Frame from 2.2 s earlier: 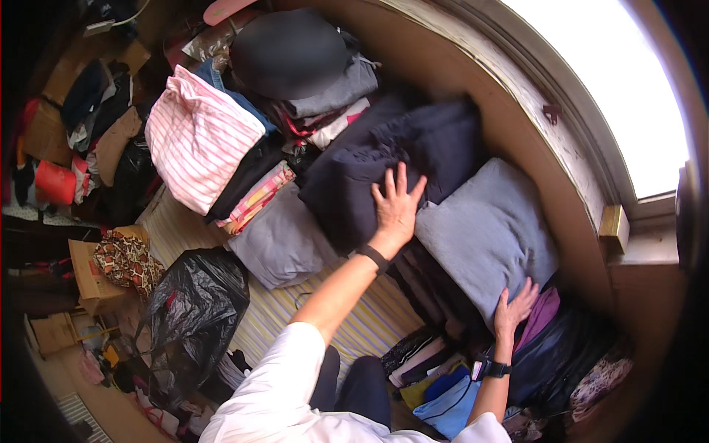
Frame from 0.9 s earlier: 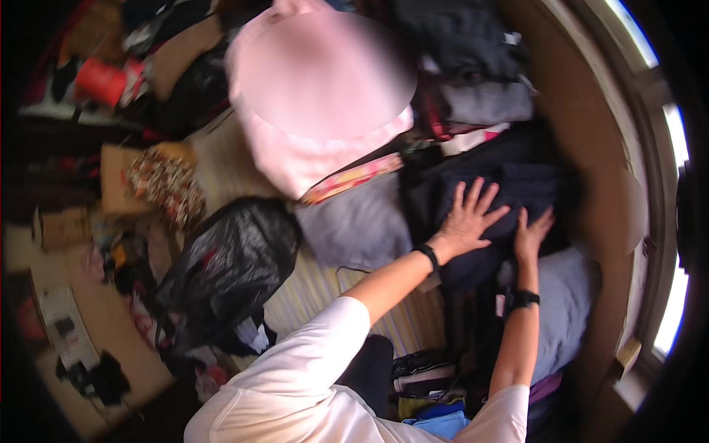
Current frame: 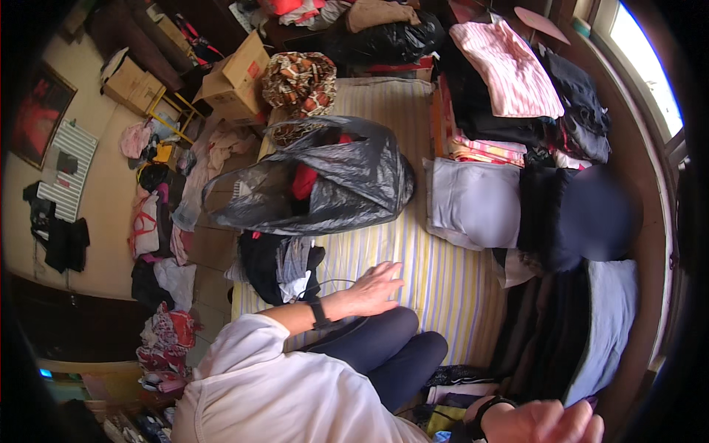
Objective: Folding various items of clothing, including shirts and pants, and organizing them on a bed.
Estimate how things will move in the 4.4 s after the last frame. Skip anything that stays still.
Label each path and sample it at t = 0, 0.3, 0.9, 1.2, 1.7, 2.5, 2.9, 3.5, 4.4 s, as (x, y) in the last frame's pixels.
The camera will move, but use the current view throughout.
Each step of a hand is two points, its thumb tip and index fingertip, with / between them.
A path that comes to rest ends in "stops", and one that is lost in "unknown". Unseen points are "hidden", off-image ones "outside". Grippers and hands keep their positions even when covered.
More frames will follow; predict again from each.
black plastic bag: (327, 179) (327, 179) (327, 179) (327, 179) (340, 188) (357, 161) (391, 122) (410, 134) (410, 134)
left hand: (395, 304)/(402, 282) (322, 336)/(324, 317) (310, 319)/(311, 298) (273, 265)/(254, 238) (239, 202)/(246, 207) (289, 42)/(290, 51) outside (367, 109)/(370, 87) (316, 35)/(317, 33)

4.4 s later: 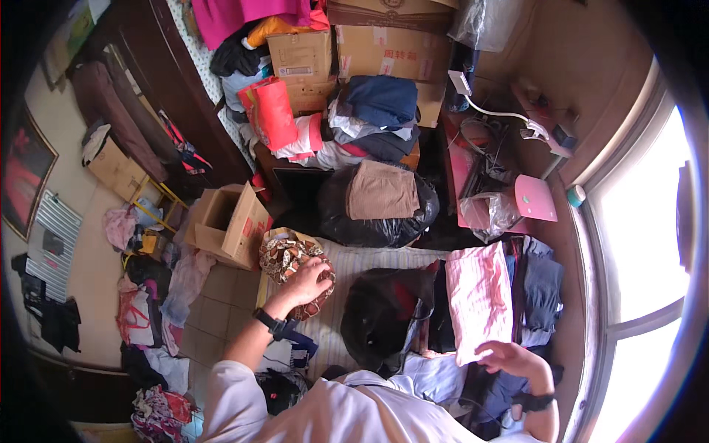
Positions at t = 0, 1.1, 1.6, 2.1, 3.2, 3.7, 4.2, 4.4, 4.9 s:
brown and orange patterned cloth: (295, 269) (311, 262) stops
stack of folded clothes: (374, 124) (362, 118) (362, 114) (377, 104) (403, 127) (418, 158) (462, 171) (484, 205) (466, 431)
blue jeans: (382, 101) (383, 97) (391, 96) (404, 90) (442, 103) hidden hidden hidden hidden
gray-brown T-shirt: hidden (350, 103) (361, 98) (386, 90) hidden hidden hidden hidden hidden
left hand: (330, 287)/(328, 274) (330, 147)/(329, 151) (336, 139)/(345, 137) (347, 130)/(351, 126) (364, 127)/(367, 122) (378, 135)/(380, 127) (392, 146)/(398, 138) (416, 169)/(422, 163) (467, 383)/(491, 386)
right hand: (484, 361)/(477, 355) (370, 97)/(374, 88) (386, 94)/(392, 83) (413, 91)/(418, 85) (471, 137)/(466, 137) (488, 155)/(484, 152) (493, 184)/(494, 179) (507, 214)/(511, 207) (482, 421)/(497, 422)

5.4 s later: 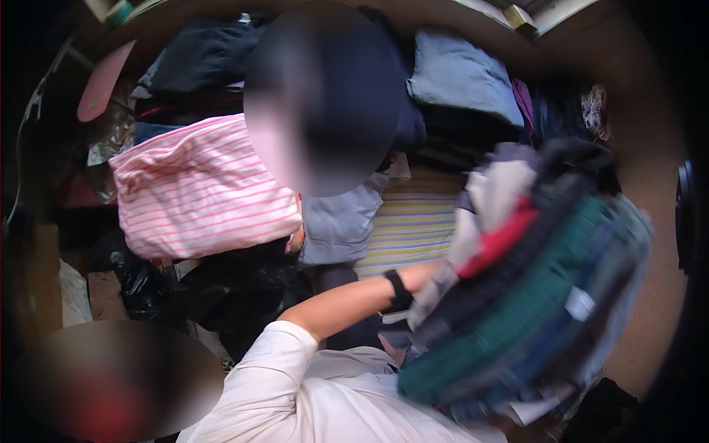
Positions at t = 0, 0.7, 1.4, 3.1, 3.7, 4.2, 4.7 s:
stack of folded clothes: (530, 288) (396, 220) (390, 227) (403, 237) (397, 234) (398, 230) (411, 230)
blue jeans: hidden (434, 201) (423, 202) (426, 205) (416, 195) stops
left hand: (455, 280)/(468, 260) (317, 223)/(317, 239) (330, 207)/(333, 226) (335, 205)/(342, 223) (336, 215)/(335, 213) (408, 268)/(392, 261) (435, 328)/(427, 325)
right hand: (510, 259)/(527, 244) (415, 225)/(433, 234) (395, 217)/(414, 226) (406, 212)/(424, 218) (396, 197)/(415, 206) (423, 228)/(417, 207) (422, 216)/(410, 200)

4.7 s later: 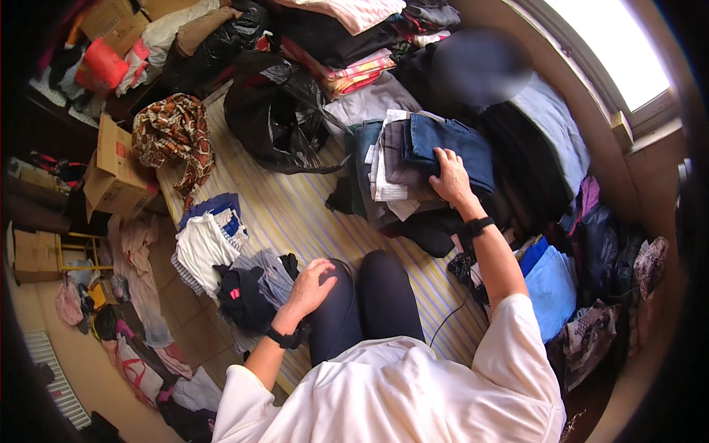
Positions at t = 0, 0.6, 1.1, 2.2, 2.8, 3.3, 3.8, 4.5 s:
blue jeans: (449, 152) (503, 142) (403, 296) (352, 311) (332, 318) (335, 322) (286, 329) (357, 299)
left hand: (335, 279)/(332, 268) (153, 217)/(155, 199) (383, 351)/(348, 311) (277, 323)/(276, 322) (243, 289)/(244, 283) (210, 320)/(216, 309) (214, 325)/(214, 313) (368, 332)/(369, 307)
right hand: (433, 177)/(436, 148) (522, 151)/(517, 141) (452, 295)/(435, 262) (462, 292)/(449, 288) (463, 284)/(462, 275) (500, 255)/(504, 248) (357, 330)/(340, 304) (427, 278)/(419, 272)

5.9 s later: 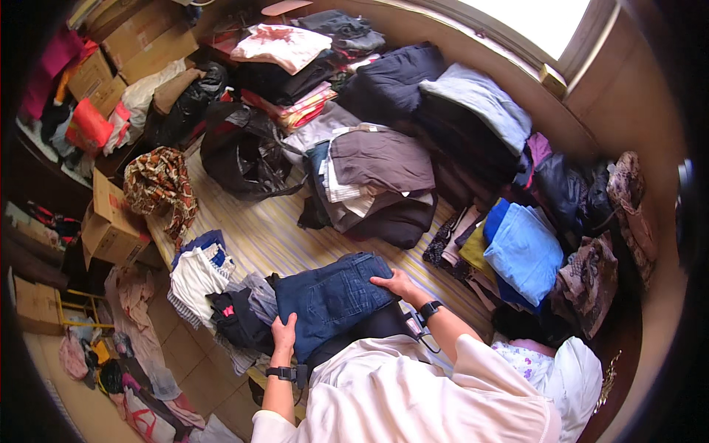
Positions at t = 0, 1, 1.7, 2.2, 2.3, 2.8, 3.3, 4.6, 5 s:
blue jeans: (332, 297) (307, 117) (317, 120) stops
gray-brown T-shirt: (382, 162) (382, 162) (377, 161) (393, 150) (378, 156) (385, 171) (323, 233) (307, 296) (292, 298)
left hand: (294, 314)/(291, 312) (296, 155)/(281, 153) (341, 196)/(333, 191) (338, 186)/(342, 185) (335, 193)/(339, 192) (342, 218)/(345, 219) (298, 214)/(331, 215) (292, 312)/(281, 306) (283, 279)/(265, 277)
right hand: (372, 279)/(381, 277) (374, 130)/(379, 117) (368, 206)/(362, 169) (377, 173)/(375, 167) (368, 190)/(362, 180) (429, 172)/(440, 171) (374, 288)/(368, 272) (335, 276)/(321, 270) (306, 277)/(283, 271)

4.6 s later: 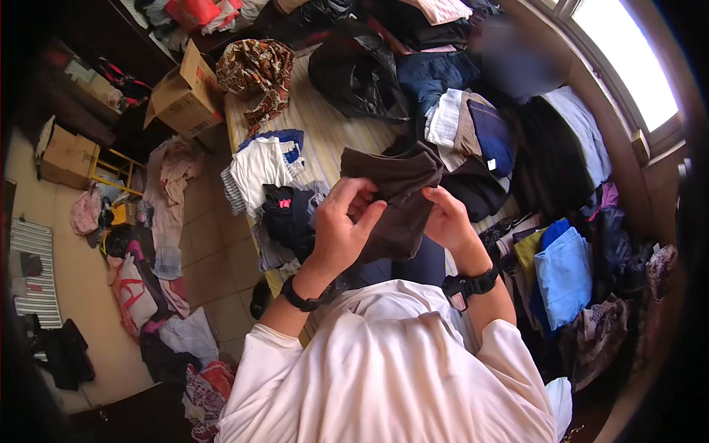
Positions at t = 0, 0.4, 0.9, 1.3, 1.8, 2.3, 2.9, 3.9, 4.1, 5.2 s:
gray-brown T-shirt: (393, 199) (384, 191) (394, 207) (413, 175) (289, 163) (289, 121) (247, 85) (319, 109) (325, 95) (278, 114)
left hand: (380, 204)/(371, 194) (382, 172)/(369, 160) (383, 188)/(381, 184) (400, 170)/(394, 163) (265, 130)/(260, 122) (200, 99)/(194, 91) (62, 74)/(70, 72) (165, 64)/(183, 56) (177, 56)/(189, 47) outside
right hand: (418, 198)/(407, 188) (409, 176)/(384, 165) (523, 328)/(519, 325) (416, 196)/(411, 184) (326, 82)/(313, 91) (352, 53)/(330, 43) outside outside/(449, 3) outside/(454, 4) (538, 17)/(449, 14)

